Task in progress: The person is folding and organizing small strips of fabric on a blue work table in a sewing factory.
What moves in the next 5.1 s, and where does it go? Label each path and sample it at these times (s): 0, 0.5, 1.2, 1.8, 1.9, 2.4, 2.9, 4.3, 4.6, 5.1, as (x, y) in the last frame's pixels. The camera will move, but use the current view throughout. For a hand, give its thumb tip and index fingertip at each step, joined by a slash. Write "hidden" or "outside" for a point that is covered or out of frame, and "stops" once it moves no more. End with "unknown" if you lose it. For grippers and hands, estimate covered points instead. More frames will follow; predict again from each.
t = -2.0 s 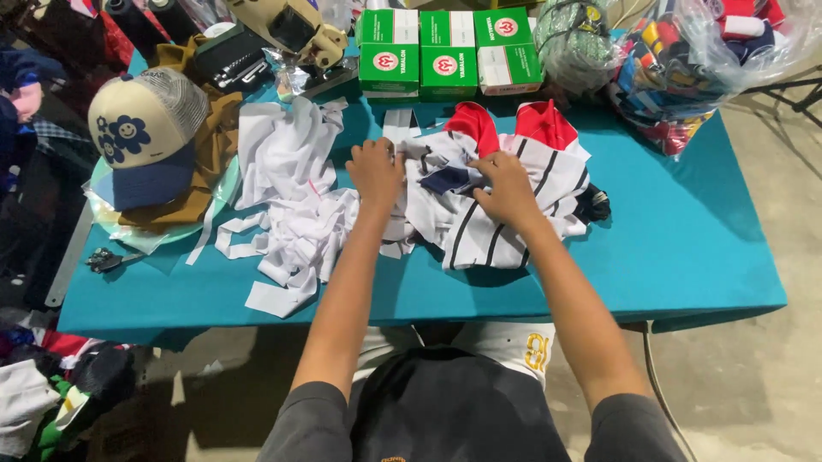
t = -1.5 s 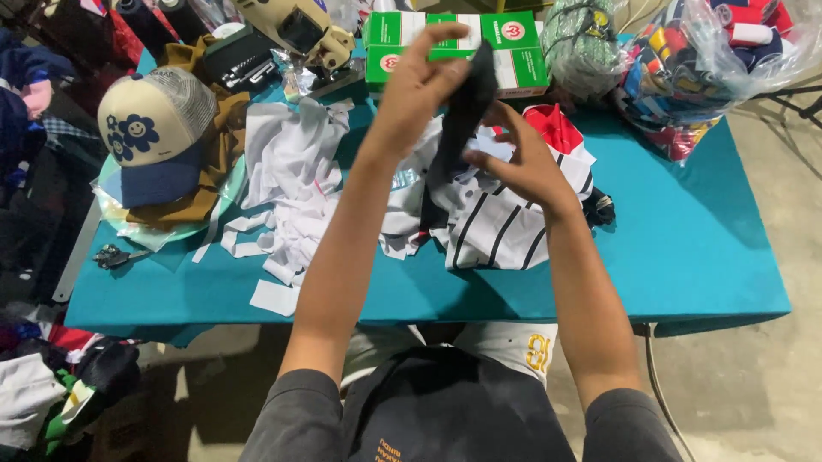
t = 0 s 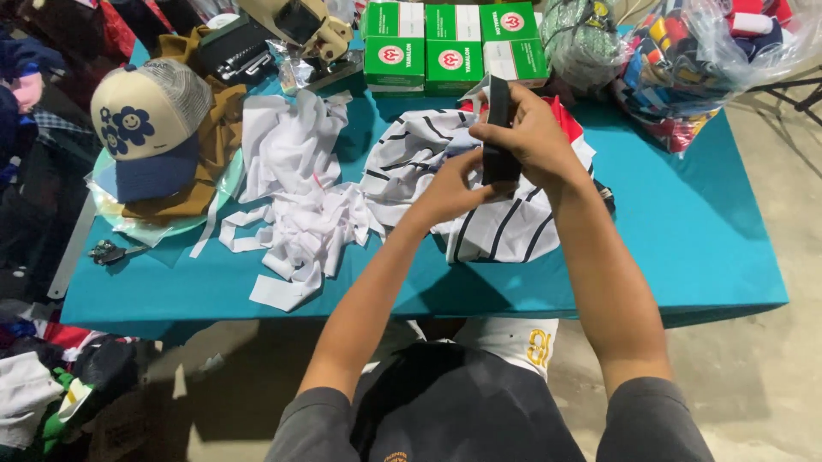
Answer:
black fabric strip with white reverse side: (498, 135) (490, 162) (469, 67) (464, 93) (452, 104) (479, 127) (467, 148) (466, 158) (466, 172) (464, 165)
left hand: (510, 189)/(506, 156) (499, 159)/(501, 139) (397, 38)/(408, 6) (403, 55)/(409, 15) (441, 70)/(440, 33) (489, 140)/(494, 86) (472, 149)/(467, 132) (455, 156)/(462, 147) (451, 163)/(463, 155) (465, 162)/(468, 151)
right hand: (471, 130)/(482, 96) (545, 100)/(567, 58) (586, 107)/(572, 99) (601, 133)/(599, 142) (572, 135)/(576, 128) (477, 163)/(473, 143) (476, 157)/(479, 131) (474, 161)/(477, 157) (484, 162)/(479, 160) (471, 163)/(476, 155)

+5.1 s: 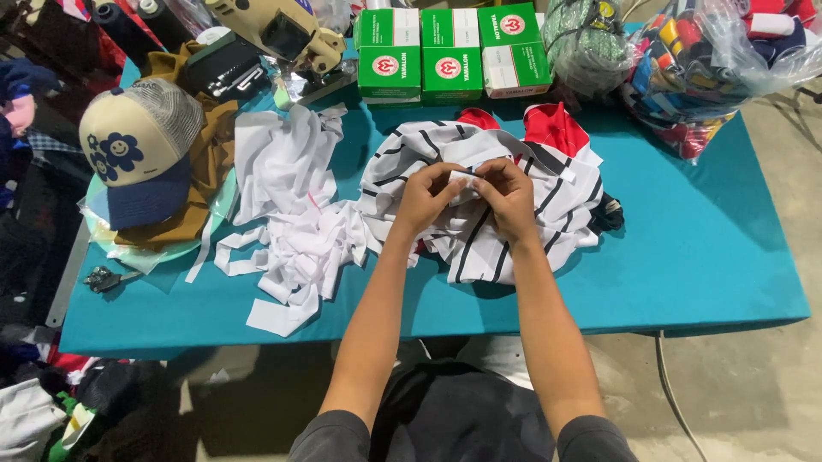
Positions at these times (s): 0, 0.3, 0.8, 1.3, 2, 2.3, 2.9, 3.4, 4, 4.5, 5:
black fabric strip with white reverse side: (464, 181) (464, 179) (472, 183) (466, 177) (465, 176) (463, 180) (464, 177) (469, 183) (466, 177) (491, 161) (595, 130)
left hand: (465, 178)/(467, 166) (462, 181)/(466, 169) (460, 183)/(472, 178) (462, 179)/(465, 172) (460, 174)/(464, 172) (459, 171)/(462, 179) (459, 174)/(461, 175) (457, 184)/(464, 176) (462, 174)/(463, 170) (461, 186)/(456, 171) (431, 188)/(434, 175)
right hand: (471, 179)/(476, 170) (467, 183)/(469, 174) (490, 174)/(478, 171) (472, 176)/(476, 166) (472, 175)/(471, 173) (467, 180)/(466, 174) (465, 181)/(466, 172) (482, 179)/(472, 171) (468, 182)/(469, 170) (543, 129)/(550, 120) (738, 55)/(744, 50)

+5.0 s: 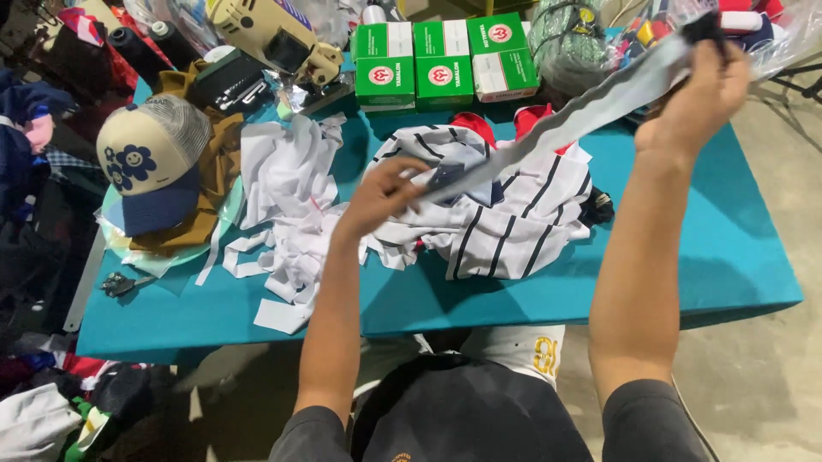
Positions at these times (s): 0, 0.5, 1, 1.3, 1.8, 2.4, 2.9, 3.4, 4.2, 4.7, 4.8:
black fabric strip with white reverse side: (572, 122) (465, 167) (467, 175) (467, 184) (468, 174) (464, 174) (474, 183) (471, 179) (463, 137) (444, 145) (446, 155)
left hand: (421, 182)/(424, 170) (462, 165)/(457, 147) (458, 174)/(465, 164) (452, 169)/(464, 170) (465, 175)/(466, 167) (457, 173)/(460, 164) (461, 183)/(470, 172) (463, 181)/(469, 159) (438, 65)/(437, 58) (349, 24)/(349, 22) (361, 40)/(360, 36)
right hand: (700, 48)/(705, 44) (472, 163)/(472, 153) (477, 177)/(474, 164) (479, 173)/(472, 165) (470, 175)/(476, 156) (470, 174)/(472, 166) (485, 175)/(474, 168) (479, 175)/(486, 164) (471, 197)/(467, 207) (522, 251)/(505, 276) (518, 264)/(494, 291)

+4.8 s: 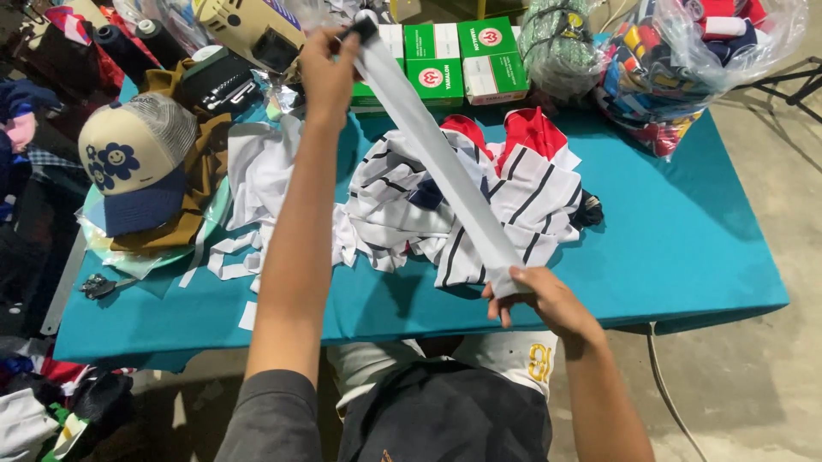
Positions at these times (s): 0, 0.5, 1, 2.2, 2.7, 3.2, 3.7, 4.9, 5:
black fabric strip with white reverse side: (439, 157) (459, 179) (454, 174) (450, 177) (446, 168) (447, 181) (448, 172) stops
left hand: (355, 41)/(354, 37) (457, 175)/(456, 159) (447, 169)/(452, 161) (447, 173)/(447, 153) (440, 165)/(444, 153) (432, 178)/(449, 165) (441, 168)/(441, 155) stops
right hand: (511, 266)/(487, 293) (469, 169)/(483, 148) (457, 173)/(456, 164) (454, 169)/(459, 158) (456, 168)/(456, 158) (452, 174)/(454, 164) (454, 171)/(458, 161) (466, 171)/(457, 158) (465, 169)/(467, 145)

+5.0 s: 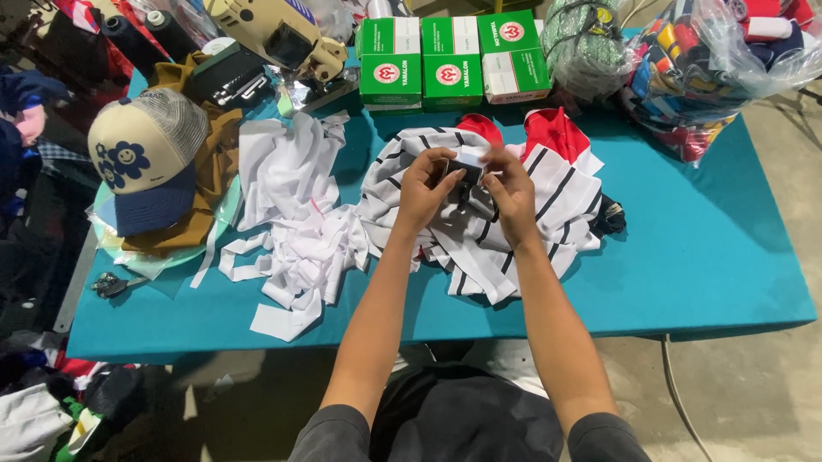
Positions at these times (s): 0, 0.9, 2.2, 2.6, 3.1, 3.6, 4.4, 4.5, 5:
black fabric strip with white reverse side: (466, 178) (461, 181) (467, 153) (454, 176) (452, 165) (461, 165) stops
left hand: (461, 174)/(456, 157) (464, 176)/(462, 156) (429, 32)/(427, 22) (462, 122)/(456, 110) (460, 168)/(457, 153) (458, 173)/(454, 159) (455, 169)/(462, 156) (452, 172)/(458, 161) (462, 168)/(459, 152)
right hand: (484, 177)/(487, 152) (468, 183)/(467, 164) (505, 254)/(493, 268) (494, 236)/(501, 231) (465, 163)/(463, 148) (476, 166)/(474, 159) (476, 175)/(472, 160) (476, 176)/(472, 162) (471, 169)/(476, 157)

